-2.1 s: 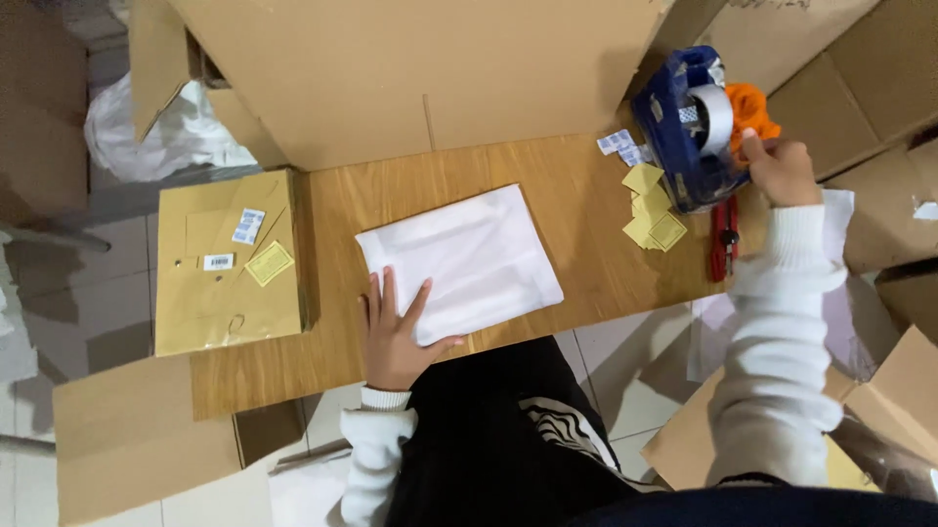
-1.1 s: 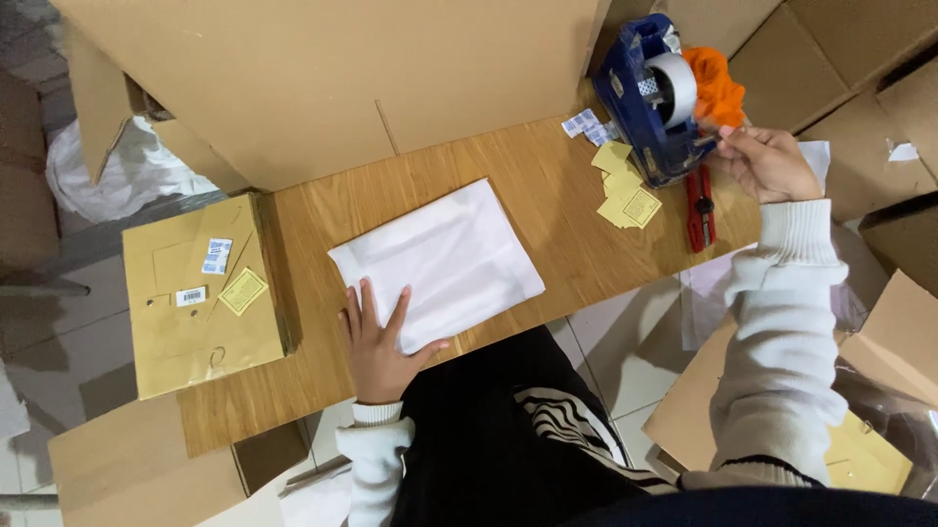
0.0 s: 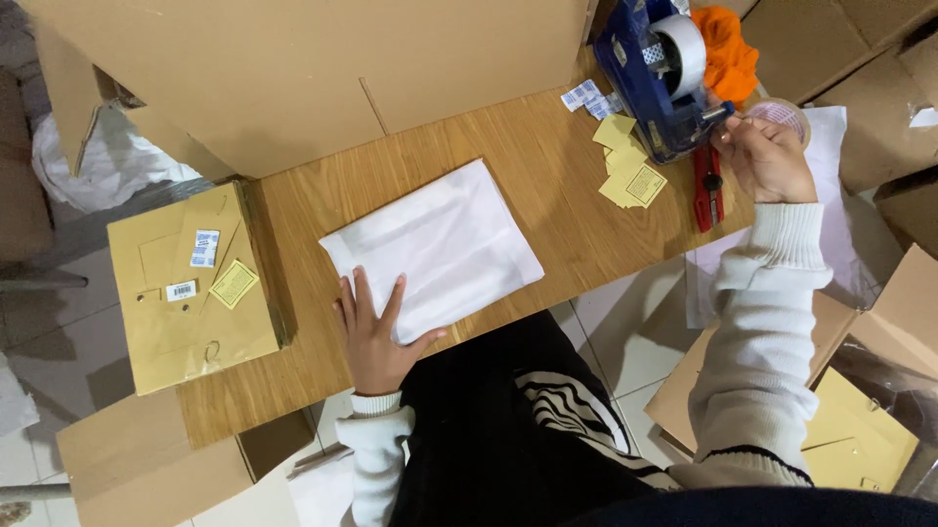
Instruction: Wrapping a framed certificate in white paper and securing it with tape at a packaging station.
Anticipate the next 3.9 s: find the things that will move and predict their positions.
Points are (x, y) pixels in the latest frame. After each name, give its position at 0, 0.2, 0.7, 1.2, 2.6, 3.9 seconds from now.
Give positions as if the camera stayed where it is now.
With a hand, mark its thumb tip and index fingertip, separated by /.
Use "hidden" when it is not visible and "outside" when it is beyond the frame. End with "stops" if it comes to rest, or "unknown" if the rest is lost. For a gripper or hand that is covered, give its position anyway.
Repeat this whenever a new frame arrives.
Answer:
right hand: (730, 119)/(745, 149) (729, 119)/(734, 141) (729, 121)/(734, 142) (736, 116)/(738, 162) (724, 122)/(732, 145) (716, 115)/(710, 144)

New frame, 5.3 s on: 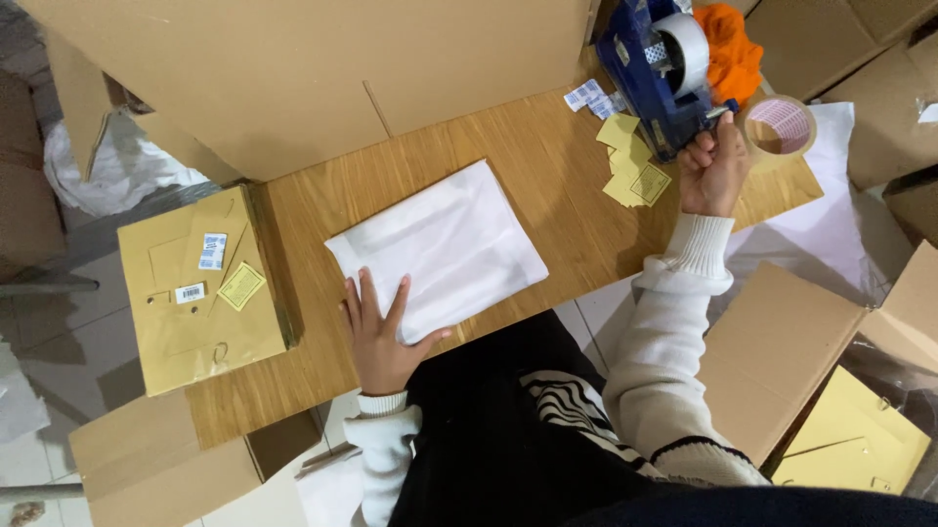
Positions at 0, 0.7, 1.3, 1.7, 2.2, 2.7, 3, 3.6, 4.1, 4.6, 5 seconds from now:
small piece of clear tape: hidden (660, 159) (455, 268) (445, 273) (448, 270) (452, 269) (444, 279) (446, 278) (446, 277) (447, 277) hidden
left hand: (452, 332)/(408, 276) (453, 332)/(403, 276) (454, 331)/(401, 276) (453, 329)/(402, 277) (454, 330)/(403, 277) (453, 330)/(401, 277) (454, 330)/(402, 276) (452, 330)/(420, 280) (454, 329)/(435, 278) stops
right hand: (730, 110)/(723, 141) (674, 157)/(641, 176) (462, 265)/(464, 276) (449, 267)/(453, 280) (449, 264)/(455, 277) (455, 258)/(457, 274) (448, 272)/(452, 286) (447, 275)/(454, 285) (448, 276)/(456, 281) (446, 275)/(469, 274) (464, 255)/(467, 248)

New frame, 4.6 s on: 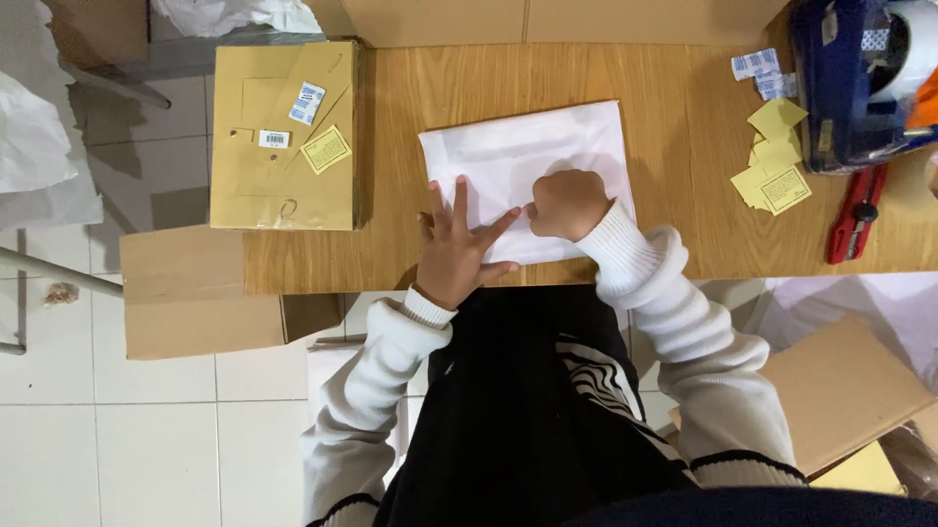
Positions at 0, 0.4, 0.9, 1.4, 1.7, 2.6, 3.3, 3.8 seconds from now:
white paper-wrapped package: (525, 183) (525, 183) (525, 183) (531, 195) (535, 192) (526, 201) (360, 225) (397, 218)
left hand: (518, 268)/(519, 211) (521, 267)/(517, 208) (524, 272)/(514, 208) (461, 229)/(426, 186) (457, 217)/(434, 194) (434, 277)/(404, 237) (294, 252)/(286, 246) (347, 239)/(339, 238)
right hand: (529, 211)/(551, 218) (561, 196)/(566, 190) (541, 265)/(532, 223) (654, 191)/(657, 181) (618, 178)/(634, 179) (609, 223)/(620, 190) (433, 232)/(435, 191) (461, 238)/(463, 208)

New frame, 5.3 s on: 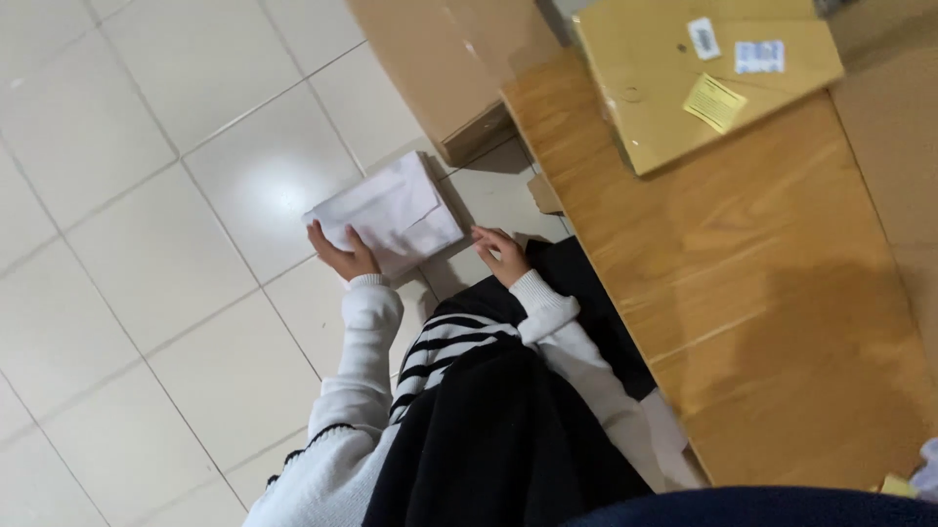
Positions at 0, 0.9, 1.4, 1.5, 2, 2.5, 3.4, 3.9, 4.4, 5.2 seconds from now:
white paper-wrapped package: (385, 217) hidden hidden hidden hidden hidden hidden hidden (356, 442) (356, 442)
white wrapping paper sheet: hidden (906, 200) (906, 200) (906, 200) (906, 200) (881, 189) (890, 144) outside (581, 73) (528, 97)
left hand: (348, 227)/(313, 221) (663, 251)/(682, 227) (610, 222)/(664, 199) (611, 219)/(665, 197) (624, 223)/(683, 201) (624, 224)/(678, 203) (620, 228)/(669, 200) (645, 229)/(652, 184) (426, 252)/(431, 245) (403, 266)/(368, 244)
right hand: (476, 245)/(473, 226) (799, 374)/(791, 371) (751, 347)/(801, 355) (750, 343)/(819, 353) (711, 236)/(745, 231) (706, 269)/(710, 268) (937, 136)/(916, 145) (802, 119)/(792, 114) (462, 301)/(451, 277) (578, 249)/(575, 228)

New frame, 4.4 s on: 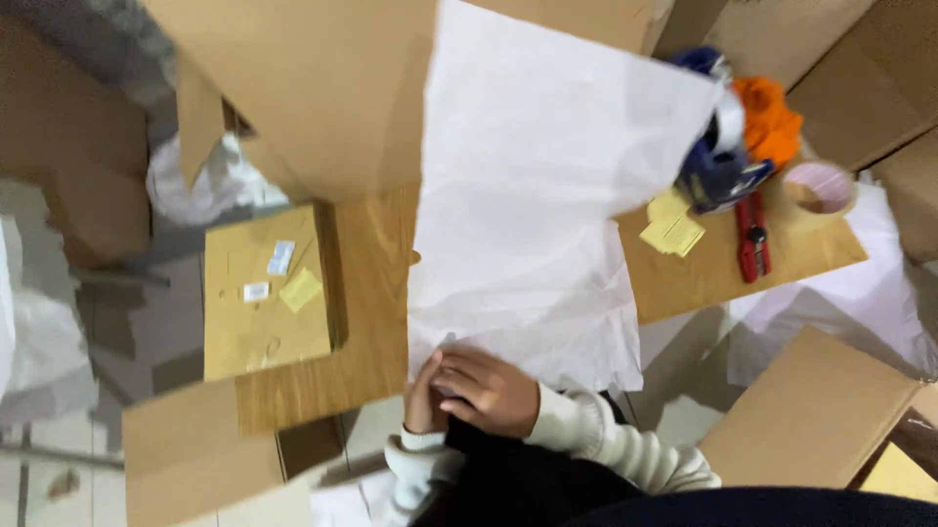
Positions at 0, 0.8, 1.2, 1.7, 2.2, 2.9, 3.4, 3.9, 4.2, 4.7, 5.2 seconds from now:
white wrapping paper sheet: (535, 212) (497, 229) (493, 247) (470, 265) (500, 286) (492, 259) stops
picture frame with green corners and tan back: (267, 293) (267, 293) (267, 293) (267, 293) (267, 293) (267, 293) (262, 291) (274, 340) (269, 349) (237, 331) (376, 345)
left hand: (432, 350)/(439, 344) (405, 363)/(378, 342) (393, 230)/(384, 226) (422, 375)/(423, 379) (468, 381)/(481, 377) (365, 391)/(369, 406) (340, 350)/(297, 322) (296, 435)/(257, 408) (278, 434)/(224, 419) (170, 407)/(151, 407) (198, 349)/(257, 317)
right hand: (443, 399)/(435, 375) (566, 354)/(563, 333) (572, 350)/(572, 339) (615, 270)/(600, 245) (652, 329)/(685, 308) (605, 294)/(614, 279) (564, 311)/(567, 283) (568, 311)/(576, 279) (569, 311)/(576, 280) (563, 310)/(571, 279) (583, 320)/(563, 286)

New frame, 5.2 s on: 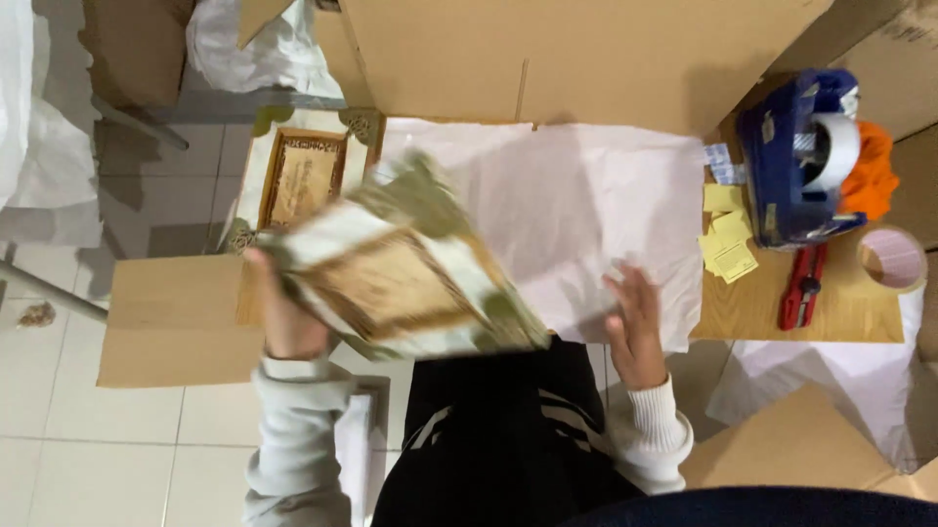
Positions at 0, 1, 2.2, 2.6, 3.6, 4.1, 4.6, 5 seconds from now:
picture frame with green corners and tan back: (399, 275) (531, 275) (519, 295) (526, 242) (520, 222) (520, 223) stops
left hand: (242, 221)/(298, 209) (438, 273)/(454, 279) (393, 242)/(422, 233) (456, 271)/(458, 242) (487, 311)/(454, 243) (488, 311)/(456, 245) (487, 315)/(453, 253) (487, 338)/(460, 265)
right hand: (615, 315)/(604, 276) (571, 329)/(589, 282) (615, 311)/(618, 280) (588, 282)/(606, 261) (553, 294)/(587, 249) (559, 291)/(588, 252) (561, 294)/(589, 254) (561, 324)/(587, 271)

